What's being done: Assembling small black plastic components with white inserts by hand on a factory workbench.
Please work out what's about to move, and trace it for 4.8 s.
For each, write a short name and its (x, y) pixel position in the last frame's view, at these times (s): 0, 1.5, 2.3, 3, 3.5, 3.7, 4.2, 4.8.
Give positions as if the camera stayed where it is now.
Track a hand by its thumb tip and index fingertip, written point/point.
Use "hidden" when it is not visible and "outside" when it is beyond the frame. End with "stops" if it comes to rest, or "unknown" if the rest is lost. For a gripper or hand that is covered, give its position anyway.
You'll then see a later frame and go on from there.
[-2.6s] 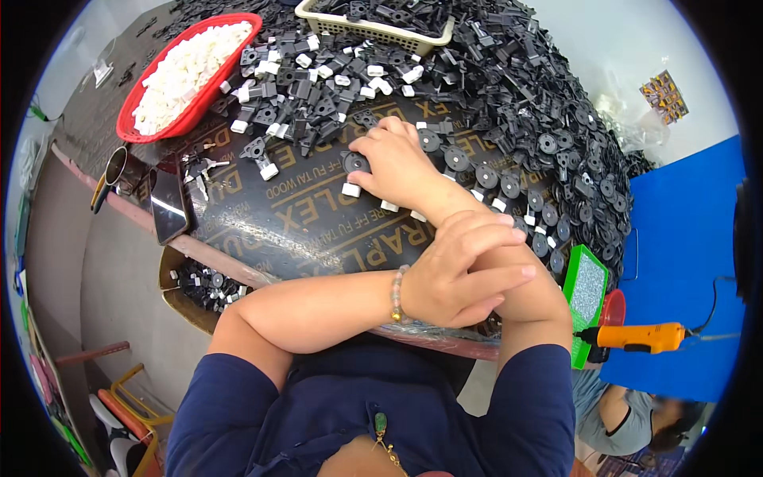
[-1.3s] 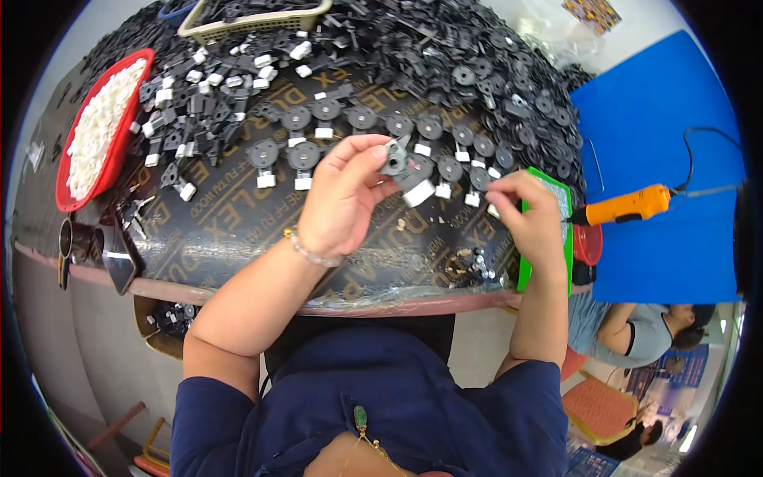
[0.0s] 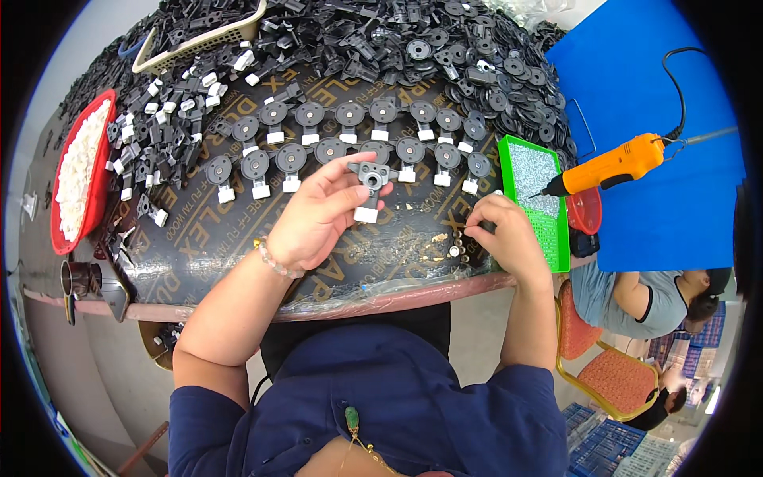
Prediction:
black bracket with white insert: (371, 188) (365, 197) (363, 194) (362, 172) (360, 172) (368, 178) (363, 193) (204, 221)
black plastic disc: hidden (483, 116) (472, 112) (401, 224) (413, 197) (389, 172) (367, 173) (200, 202)
left hand: (367, 189)/(375, 157) (369, 188)/(375, 169) (366, 184)/(372, 163) (341, 163)/(358, 145) (342, 161)/(357, 145) (350, 165)/(367, 150) (348, 167)/(366, 149) (387, 288)/(403, 286)
right hand: (474, 229)/(476, 223) (491, 127)/(486, 110) (477, 121)/(481, 114) (402, 248)/(396, 224) (414, 212)/(413, 173) (400, 194)/(391, 145) (379, 194)/(357, 151) (214, 213)/(188, 189)

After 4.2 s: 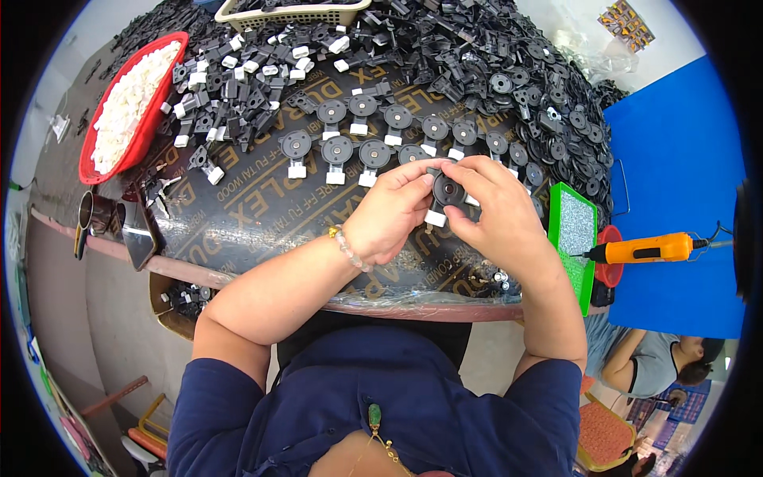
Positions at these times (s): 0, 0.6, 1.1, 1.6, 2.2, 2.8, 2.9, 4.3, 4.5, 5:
black bracket with white insert: (439, 205) (268, 191) (265, 168) stops
black plastic disc: (448, 188) (269, 171) (262, 151) stops
black bracket with white insert: hidden hidden hidden hidden (245, 118) (452, 175) (449, 175) (449, 216) (445, 216) (438, 210)
left hand: (431, 178)/(448, 166) (466, 297)/(492, 297) (473, 292)/(496, 281) (465, 271)/(495, 248) (456, 262)/(485, 233) (453, 193)/(447, 143) (451, 195)/(445, 148) (454, 224)/(459, 195) (453, 212)/(457, 195) (447, 204)/(449, 190)
right hand: (456, 210)/(448, 166) (280, 185)/(260, 154) (285, 106)/(285, 93) (272, 123)/(278, 109) (263, 116)/(252, 108) (495, 193)/(491, 177) (513, 228)/(512, 220) (483, 198)/(478, 189) (556, 158)/(552, 149) (538, 155)/(541, 154)

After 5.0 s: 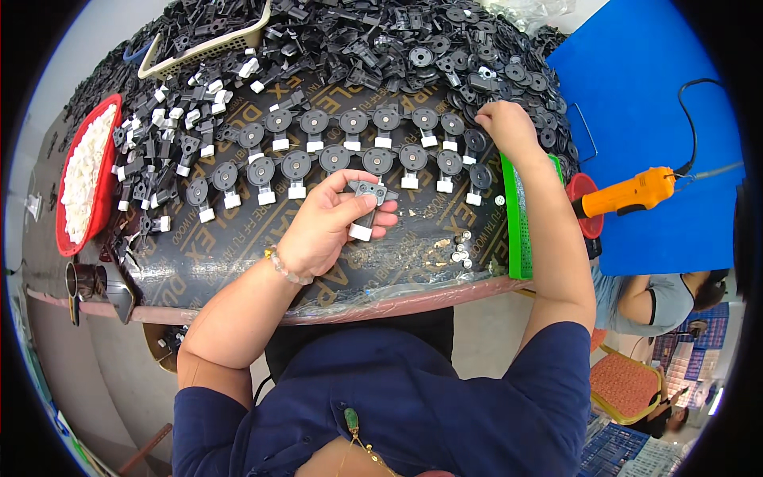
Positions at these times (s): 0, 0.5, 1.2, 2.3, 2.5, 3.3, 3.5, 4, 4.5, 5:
black bracket with white insert: (366, 205) (365, 198) (368, 207) (208, 248) stops
black plastic disc: hidden hidden (371, 183) (201, 232) stops
black bracket with white insert: hidden hidden hidden hidden hidden (336, 156) (365, 187) (378, 198) (386, 207) (369, 207)
left hand: (373, 197)/(377, 180) (367, 188)/(375, 172) (352, 182)/(369, 163) (398, 302)/(405, 312) (395, 291)/(396, 290) (308, 146)/(352, 142) (363, 183)/(370, 163) (373, 200)/(376, 168) (384, 215)/(387, 183) (373, 196)/(378, 182)
right hand: (480, 119)/(484, 117) (478, 104)/(483, 106) (375, 208)/(365, 162) (211, 240)/(196, 215) (249, 107)/(252, 96) (366, 142)/(356, 123) (456, 191)/(454, 179) (467, 227)/(469, 224) (415, 173)/(411, 166) (478, 113)/(484, 111)

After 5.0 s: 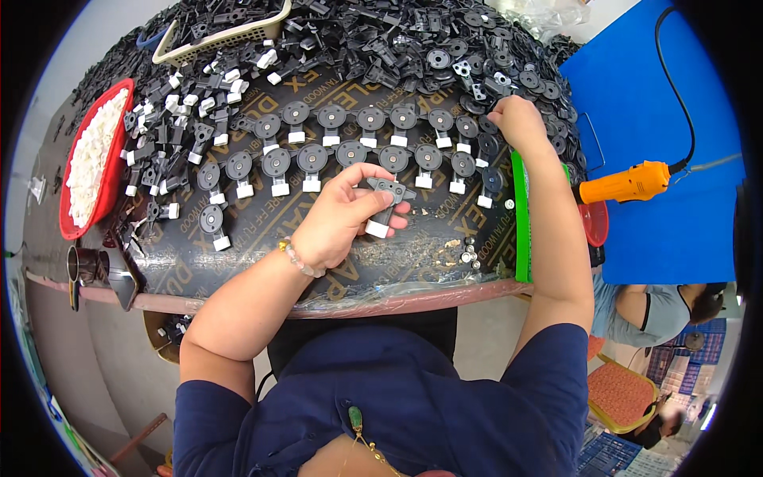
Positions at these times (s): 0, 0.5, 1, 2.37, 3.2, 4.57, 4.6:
black bracket with white insert: (384, 204) (381, 184) (379, 171) (340, 78) hidden (318, 92) (318, 92)
black plastic disc: hidden hidden (406, 234) (344, 62) hidden (317, 78) (317, 78)
black bracket with white insert: hidden hidden hidden hidden (282, 73) (386, 189) (386, 189)
left hand: (389, 193)/(393, 179) (368, 172)/(380, 157) (358, 162)/(369, 146) (366, 179)/(343, 116) (369, 181)/(361, 130) (371, 175)/(394, 163) (371, 175)/(394, 163)
right hand: (492, 117)/(498, 116) (479, 119)/(479, 117) (415, 249)/(412, 213) (333, 72)/(340, 45) (292, 74)/(292, 65) (478, 238)/(480, 233) (478, 238)/(481, 233)

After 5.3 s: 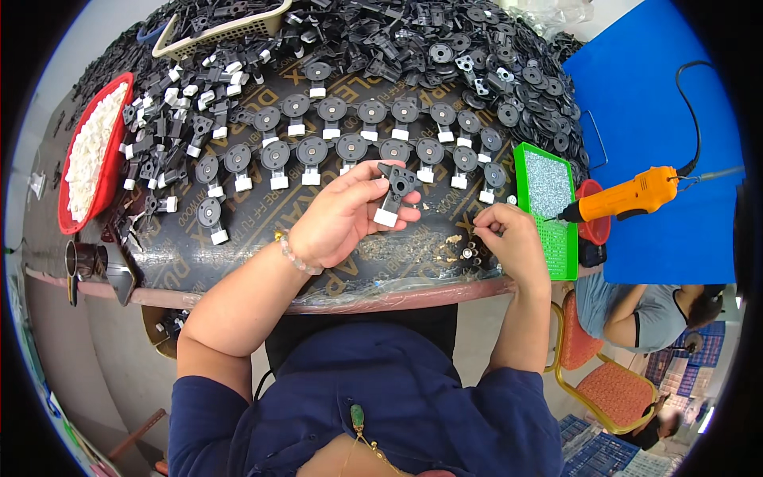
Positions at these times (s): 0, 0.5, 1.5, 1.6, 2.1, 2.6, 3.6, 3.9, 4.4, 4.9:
black bracket with white insert: (395, 193) (397, 199) (387, 192) (385, 182) (379, 176) (379, 175) (376, 173) (382, 194) (381, 190) (292, 78)
black plastic disc: hidden hidden hidden (509, 105) (399, 242) (399, 242) (422, 190) (392, 172) (385, 168) (296, 63)
left hand: (383, 179)/(402, 166) (395, 192)/(410, 174) (383, 174)/(396, 165) (369, 166)/(388, 156) (365, 158)/(380, 145) (366, 156)/(380, 144) (359, 155)/(377, 143) (369, 162)/(389, 152) (363, 161)/(383, 145) (360, 177)/(375, 155)
right hand: (482, 231)/(485, 227) (431, 201)/(431, 196) (513, 111)/(517, 103) (501, 111)/(503, 105) (401, 191)/(396, 162) (389, 176)/(388, 166) (425, 218)/(423, 168) (402, 195)/(389, 148) (398, 191)/(377, 145) (298, 74)/(295, 47)

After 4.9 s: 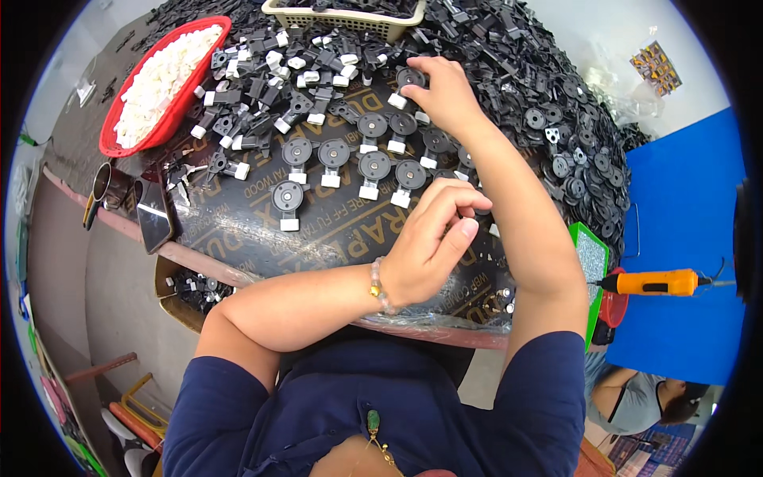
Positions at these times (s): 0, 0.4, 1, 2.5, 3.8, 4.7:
black bracket with white insert: (403, 93) (387, 101) stops
black plastic disc: (411, 80) (392, 88) stops
black bracket with white insert: hidden (376, 60) (458, 176) (469, 245) (470, 222) (468, 226)
black plastic disc: hidden hidden hidden hidden (494, 200) (480, 210)
left hand: (470, 222)/(483, 205) (469, 217)/(486, 204) (421, 158)/(448, 148) (476, 235)/(484, 227) (465, 205)/(478, 194) (461, 202)/(481, 189)
right hand: (409, 91)/(412, 63) (372, 71)/(388, 54) (471, 161)/(460, 142) (523, 245)/(525, 237) (499, 221)/(507, 207) (482, 236)/(476, 187)

